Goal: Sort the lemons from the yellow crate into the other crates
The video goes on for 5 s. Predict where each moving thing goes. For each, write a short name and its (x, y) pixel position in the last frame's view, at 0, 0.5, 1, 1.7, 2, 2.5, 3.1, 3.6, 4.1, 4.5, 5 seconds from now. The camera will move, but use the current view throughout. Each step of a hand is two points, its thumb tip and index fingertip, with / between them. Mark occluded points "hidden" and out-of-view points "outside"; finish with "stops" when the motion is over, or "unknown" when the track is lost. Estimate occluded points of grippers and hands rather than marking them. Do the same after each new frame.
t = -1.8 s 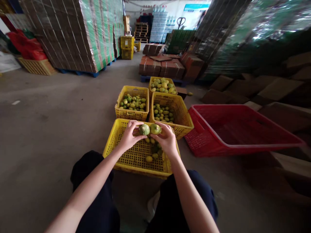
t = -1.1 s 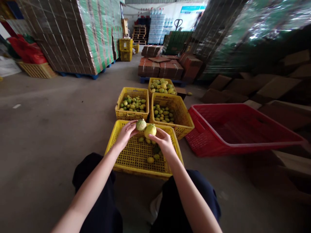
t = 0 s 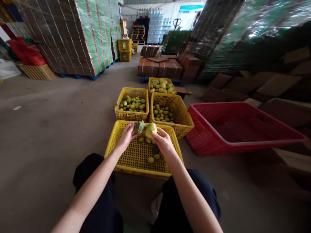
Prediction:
large yellow-green lemon: (151, 130) (147, 132) (147, 131) (148, 131) (148, 129) (147, 131) (150, 133) (152, 137) (150, 135) (149, 136) (153, 135)
left hand: (136, 122)/(138, 123) (140, 125)/(138, 129) (134, 121)/(138, 128) (136, 119)/(139, 126) (137, 120)/(139, 127) (138, 123)/(134, 126) (145, 132)/(141, 125) (147, 136)/(144, 128) (136, 122)/(141, 133) (135, 125)/(142, 134) (135, 122)/(140, 125)
right hand: (152, 131)/(151, 128) (146, 133)/(146, 131) (148, 131)/(148, 132) (149, 131)/(149, 130) (151, 130)/(150, 130) (148, 131)/(147, 130) (145, 133)/(147, 129) (148, 137)/(146, 134) (151, 129)/(149, 132) (150, 128)/(146, 134) (153, 127)/(151, 128)

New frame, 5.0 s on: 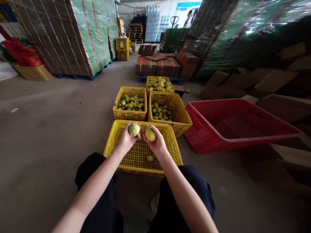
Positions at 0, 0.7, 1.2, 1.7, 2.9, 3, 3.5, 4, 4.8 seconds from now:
green lemon: (134, 129) (133, 131) (131, 132) (131, 132) (133, 133) (134, 134) (134, 134) (137, 132) (140, 126)
left hand: (132, 121)/(137, 124) (134, 122)/(134, 125) (129, 123)/(131, 126) (129, 123)/(130, 126) (132, 126)/(136, 128) (134, 125)/(136, 128) (131, 127)/(137, 128) (135, 126)/(135, 127) (142, 127)/(139, 121)

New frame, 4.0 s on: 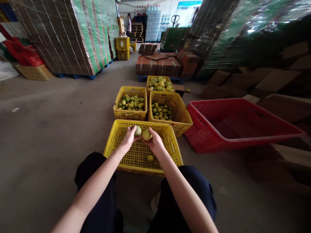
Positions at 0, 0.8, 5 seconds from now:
green lemon: (138, 131) (140, 125) hidden
large yellow-green lemon: (147, 135) (151, 128) hidden
shallow yellow plastic crate: (142, 147) (142, 147) (138, 154)
left hand: (135, 126)/(135, 126) (142, 127)/(139, 121) (127, 167)/(126, 165)
right hand: (147, 127)/(148, 130) (150, 127)/(152, 123) (156, 156)/(154, 153)

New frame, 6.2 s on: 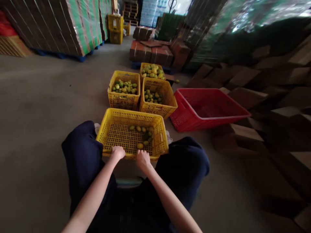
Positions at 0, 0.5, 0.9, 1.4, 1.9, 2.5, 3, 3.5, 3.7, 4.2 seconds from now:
round yellow lemon: (140, 146) (140, 146) (140, 140) (125, 134) (127, 132) (135, 116) (148, 89) (141, 89) (138, 84) (142, 83)
greenish-yellow lemon: (138, 129) (138, 129) (138, 129) (138, 129) (139, 130) (138, 118) (146, 109) (143, 109) (145, 109) (150, 105)
left hand: (123, 151)/(122, 153) (133, 154)/(129, 157) (135, 152)/(135, 155) (120, 140)/(123, 138) (122, 141)/(125, 140) (128, 125)/(132, 125) (137, 100)/(140, 102) (135, 101)/(136, 109) (136, 101)/(134, 103) (141, 108)/(134, 102)
right hand: (138, 160)/(139, 154) (142, 145)/(142, 142) (138, 150)/(139, 148) (126, 134)/(132, 139) (138, 132)/(141, 132) (137, 122)/(139, 121) (145, 108)/(144, 111) (143, 110)/(142, 112) (144, 111)/(145, 107) (147, 109)/(152, 103)

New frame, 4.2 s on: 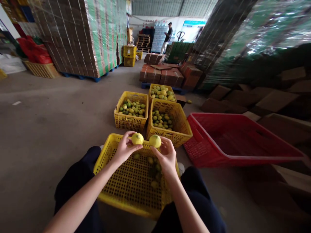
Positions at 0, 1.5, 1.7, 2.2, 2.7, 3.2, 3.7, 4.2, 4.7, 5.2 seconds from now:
round yellow lemon: (138, 139) (139, 139) (138, 138) (138, 140) (138, 139) (138, 140) (139, 145) (132, 146) (133, 157) (135, 163)
greenish-yellow lemon: (155, 141) (150, 143) (149, 141) (148, 145) (147, 144) (148, 144) (149, 148) (151, 152) (156, 159) (155, 162)
left hand: (143, 145)/(136, 135) (136, 137)/(137, 136) (135, 137)/(135, 134) (139, 139)/(139, 138) (138, 138)/(140, 137) (138, 139)/(139, 138) (136, 139)/(139, 140) (133, 136)/(136, 141) (140, 144)/(142, 158) (143, 152)/(145, 166)
right hand: (150, 147)/(157, 139) (153, 144)/(152, 138) (152, 144)/(152, 140) (146, 147)/(146, 141) (151, 145)/(149, 142) (150, 143)/(148, 141) (152, 142)/(150, 145) (153, 139)/(151, 146) (157, 143)/(151, 156) (155, 145)/(150, 160)

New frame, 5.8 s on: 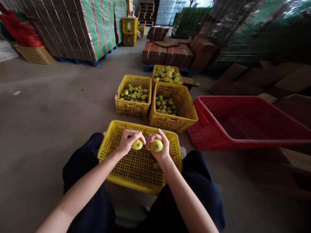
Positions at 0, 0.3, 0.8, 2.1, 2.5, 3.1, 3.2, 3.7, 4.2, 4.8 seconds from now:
round yellow lemon: (137, 144) (131, 132) (131, 130) (133, 133) (133, 134) (134, 139) (136, 139) (132, 143) (148, 137) (150, 141)
greenish-yellow lemon: (156, 146) (149, 135) (150, 134) (153, 137) (151, 139) (149, 135) (144, 132) (136, 132) (128, 131) (131, 133)
left hand: (141, 131)/(143, 142) (126, 123)/(133, 125) (128, 126)/(136, 128) (130, 124)/(132, 127) (131, 125)/(135, 126) (135, 131)/(138, 125) (136, 132)/(138, 127) (130, 126)/(136, 126) (125, 124)/(129, 123) (131, 126)/(135, 127)
right hand: (159, 127)/(152, 143) (153, 127)/(146, 129) (152, 126)/(145, 133) (154, 128)/(154, 131) (152, 129)/(149, 132) (152, 128)/(150, 127) (144, 133)/(146, 124) (128, 149)/(131, 135) (149, 132)/(148, 131) (152, 127)/(147, 134)

